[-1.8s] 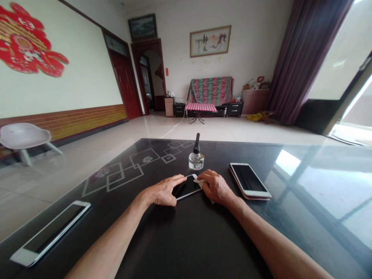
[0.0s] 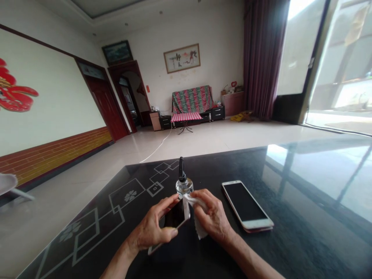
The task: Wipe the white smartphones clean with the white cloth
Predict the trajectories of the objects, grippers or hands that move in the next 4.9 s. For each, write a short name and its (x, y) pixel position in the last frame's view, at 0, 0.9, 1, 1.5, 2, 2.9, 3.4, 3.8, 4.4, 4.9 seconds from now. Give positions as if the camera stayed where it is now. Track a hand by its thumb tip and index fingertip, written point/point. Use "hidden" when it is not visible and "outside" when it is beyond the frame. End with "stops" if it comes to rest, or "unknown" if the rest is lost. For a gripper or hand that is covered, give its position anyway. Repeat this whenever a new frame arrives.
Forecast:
white smartphone with rose-gold edge: (170, 223) (167, 225) (167, 226) (162, 228) (165, 226) (163, 227) stops
white cloth: (199, 221) (193, 225) (193, 224) (187, 233) (191, 224) (190, 231) (190, 231) (190, 227) (185, 234) (189, 229)
left hand: (171, 231)/(179, 195) (167, 229)/(174, 194) (167, 231)/(175, 194) (163, 226)/(171, 193) (162, 230)/(174, 194) (162, 229)/(174, 195) (162, 230)/(174, 195) (162, 235)/(176, 196) (160, 229)/(173, 194) (160, 231)/(172, 195)
right hand: (199, 206)/(189, 199) (191, 204)/(182, 198) (192, 201)/(183, 197) (186, 210)/(176, 204) (193, 202)/(185, 196) (190, 206)/(181, 202) (190, 209)/(180, 204) (191, 204)/(183, 197) (187, 213)/(175, 203) (191, 204)/(182, 198)

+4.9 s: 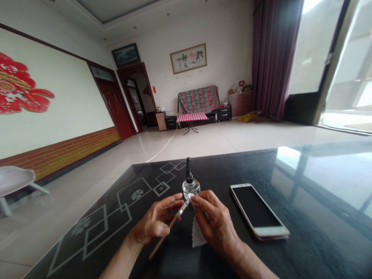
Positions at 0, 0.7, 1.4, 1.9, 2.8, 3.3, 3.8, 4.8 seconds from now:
white cloth: (197, 232) (196, 232) (190, 240) (194, 229) (190, 233) (191, 232) (194, 229) (197, 225)
left hand: (167, 232)/(179, 196) (168, 227)/(180, 195) (167, 225)/(180, 194) (166, 226)/(180, 195) (163, 222)/(176, 194) (164, 222)/(178, 193) (165, 223)/(179, 194) (164, 233)/(178, 196)
right hand: (199, 207)/(190, 199) (198, 207)/(188, 198) (192, 214)/(181, 203) (195, 206)/(186, 197) (190, 210)/(178, 198) (192, 209)/(180, 197) (194, 205)/(183, 194) (199, 203)/(190, 196)

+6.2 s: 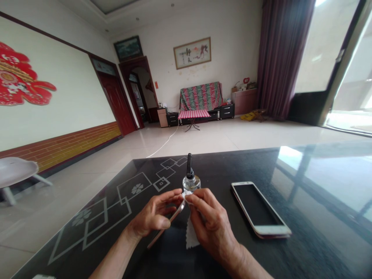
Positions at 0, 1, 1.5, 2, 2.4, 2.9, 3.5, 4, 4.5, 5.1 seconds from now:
white smartphone with rose-gold edge: (167, 223) (170, 255) (171, 249) (170, 249) (173, 249) (167, 252) (172, 253) (173, 251) (173, 246) (172, 246)
white cloth: (191, 232) (227, 265) outside outside outside (239, 274) outside stops
left hand: (165, 226)/(179, 192) (181, 261)/(185, 208) (183, 261)/(189, 214) (184, 259)/(189, 215) (184, 271)/(183, 214) outside/(164, 221) (168, 254)/(167, 225) (155, 240)/(167, 223) (156, 241)/(166, 222) (155, 243)/(164, 225)
right hand: (195, 207)/(185, 197) (221, 234)/(214, 234) (217, 259)/(216, 264) (216, 260)/(214, 261) (217, 264)/(215, 256) outside/(184, 273) (195, 271)/(185, 246) (196, 266)/(188, 242) (182, 278)/(185, 245) (187, 278)/(187, 243)

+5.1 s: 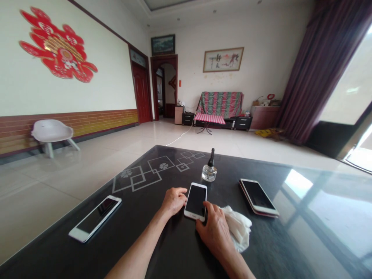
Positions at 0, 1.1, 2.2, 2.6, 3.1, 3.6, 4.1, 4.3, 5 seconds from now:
white smartphone with rose-gold edge: (196, 201) (196, 198) (255, 191) (260, 192) stops
white smartphone with blue edge: (97, 217) (97, 217) (97, 217) (97, 217) (97, 217) (97, 217) (97, 217) (98, 214) (130, 212)
left hand: (183, 198)/(187, 191) (190, 197)/(189, 202) (245, 193)/(247, 195) (251, 197)/(254, 198) (251, 197)/(255, 199) (238, 193)/(239, 191) (161, 202)/(168, 197) (119, 210)/(119, 193) (114, 231)/(116, 205)
right hand: (204, 219)/(204, 203) (203, 217)/(202, 208) (266, 210)/(263, 199) (276, 211)/(269, 199) (277, 211)/(270, 199) (274, 200)/(267, 195) (194, 219)/(187, 215) (157, 218)/(150, 209) (146, 203)/(142, 191)

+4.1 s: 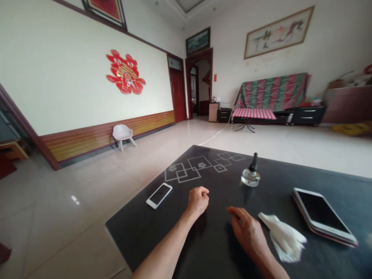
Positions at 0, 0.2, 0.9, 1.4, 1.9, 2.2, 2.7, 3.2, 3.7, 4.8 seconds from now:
white cloth: (285, 236) (285, 236) (285, 236) (285, 236) (285, 236) (280, 237) (284, 236) (258, 205) (254, 201) (260, 214)
white smartphone with blue edge: (159, 195) (158, 195) (177, 198) (227, 211) (240, 213) (240, 215) (250, 216) (249, 219) (249, 218) (252, 217)
left hand: (204, 196)/(209, 193) (174, 194)/(172, 183) (171, 208)/(170, 191) (226, 221)/(222, 201) (246, 228)/(236, 202) (246, 229)/(237, 197) (255, 226)/(243, 195) (248, 231)/(242, 197) (249, 228)/(242, 209) (248, 223)/(244, 209)
right hand: (234, 216)/(227, 211) (201, 207)/(194, 199) (191, 194)/(186, 184) (244, 209)/(238, 197) (269, 212)/(261, 204) (272, 223)/(272, 217) (277, 218)/(275, 221) (256, 200)/(252, 197) (255, 200)/(250, 198) (254, 204)/(250, 204)

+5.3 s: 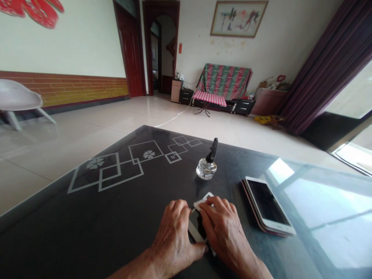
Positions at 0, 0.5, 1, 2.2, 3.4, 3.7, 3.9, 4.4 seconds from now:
white cloth: (204, 213) (208, 219) (207, 206) (206, 222) (205, 243) (215, 225) (212, 218) (207, 210)
right hand: (205, 211)/(199, 211) (204, 210)/(197, 209) (209, 195)/(205, 193) (210, 211)/(204, 207) (209, 228)/(202, 224) (213, 204)/(208, 202) (211, 194)/(206, 193) (207, 200)/(201, 197)

